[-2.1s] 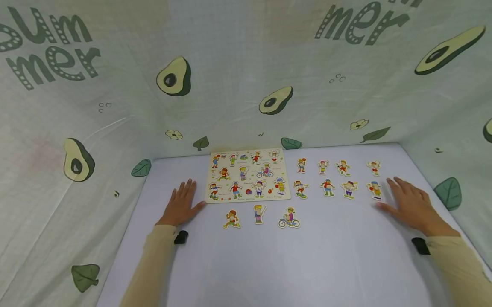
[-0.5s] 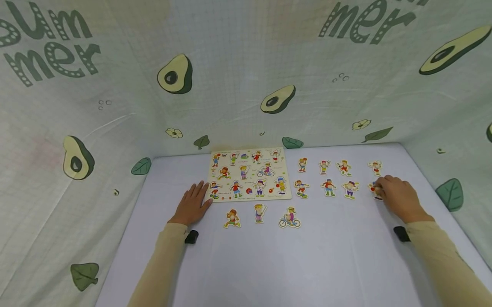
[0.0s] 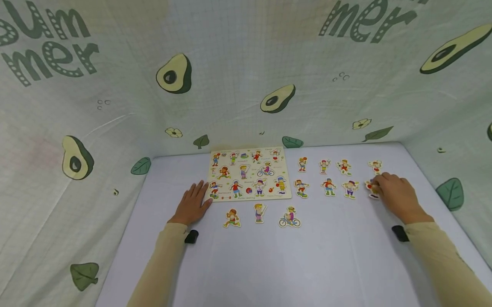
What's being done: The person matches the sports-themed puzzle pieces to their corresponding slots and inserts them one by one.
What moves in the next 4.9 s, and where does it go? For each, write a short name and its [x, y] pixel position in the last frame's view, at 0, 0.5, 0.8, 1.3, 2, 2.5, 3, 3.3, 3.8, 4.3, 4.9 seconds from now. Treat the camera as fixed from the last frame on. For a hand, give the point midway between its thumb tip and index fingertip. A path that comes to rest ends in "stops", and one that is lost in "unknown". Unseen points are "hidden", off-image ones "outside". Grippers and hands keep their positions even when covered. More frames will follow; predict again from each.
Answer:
puzzle piece of child in blue cap and yellow top: [374, 188] [362, 185] [351, 184] [327, 185] [301, 185] [288, 185] [282, 184] stops
right hand: [380, 188] [367, 184] [357, 183] [330, 184] [302, 184] [290, 185] [284, 184] [283, 185] [285, 184] [310, 181] [347, 184]

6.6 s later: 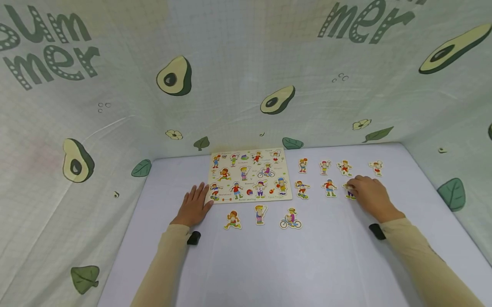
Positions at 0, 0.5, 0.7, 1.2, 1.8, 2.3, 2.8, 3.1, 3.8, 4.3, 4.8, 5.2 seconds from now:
puzzle piece of child in white top and purple shorts: [351, 190] [350, 190] [348, 188] [330, 184] [302, 182] [285, 183] [274, 184] [269, 185] [260, 187] stops
right hand: [354, 190] [354, 189] [351, 186] [334, 181] [305, 181] [286, 183] [274, 184] [267, 186] [260, 190] [258, 190] [258, 189] [270, 187]

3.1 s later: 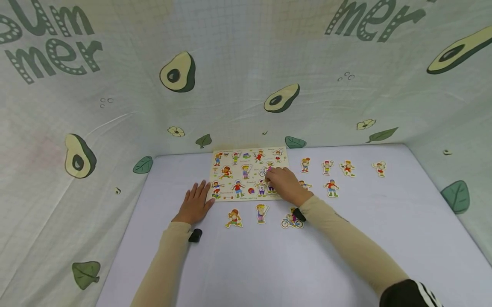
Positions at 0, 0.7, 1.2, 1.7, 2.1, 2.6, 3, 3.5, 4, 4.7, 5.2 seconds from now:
puzzle piece of child in white top and purple shorts: [271, 184] [262, 186] stops
right hand: [270, 185] [262, 189] [260, 189] [260, 188] [272, 187] [302, 187] [326, 187] [337, 189] [338, 190] [336, 190] [334, 189]

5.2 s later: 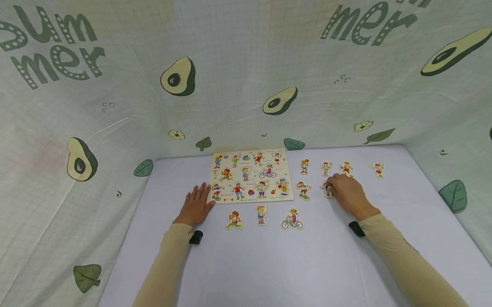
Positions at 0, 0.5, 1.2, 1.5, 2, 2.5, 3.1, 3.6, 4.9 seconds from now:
puzzle piece of skater in red top and blue trousers: [328, 188] [321, 187] [299, 188] [288, 187] [275, 187] [266, 188] [253, 189] [243, 189] [238, 190]
right hand: [332, 190] [324, 187] [300, 188] [289, 189] [276, 190] [267, 191] [252, 191] [242, 191] [237, 191]

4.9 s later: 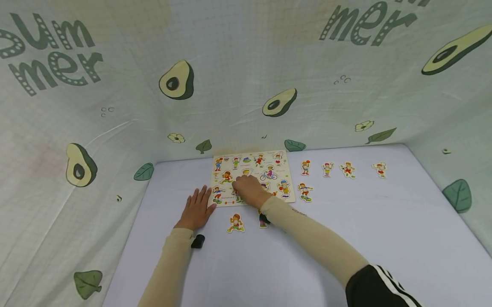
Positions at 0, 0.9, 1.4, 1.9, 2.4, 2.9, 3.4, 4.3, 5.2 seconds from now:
puzzle piece of child on green skateboard: [305, 192] [305, 192] [305, 192] [305, 192] [305, 192] [305, 192] [305, 193] [304, 188] [281, 184]
right hand: [237, 193] [238, 195] [245, 193] [276, 188] [306, 187] [308, 193] [307, 194] [307, 188] [281, 182]

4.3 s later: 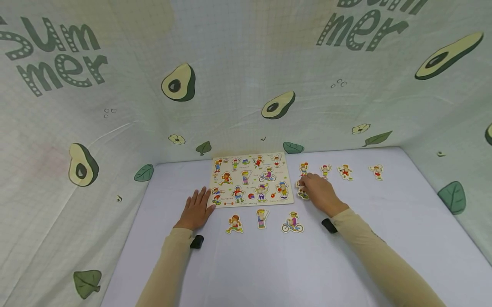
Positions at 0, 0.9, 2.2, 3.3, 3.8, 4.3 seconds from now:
puzzle piece of child on green skateboard: [302, 189] [279, 185] [233, 192] [219, 194] stops
right hand: [305, 189] [279, 183] [231, 193] [219, 192] stops

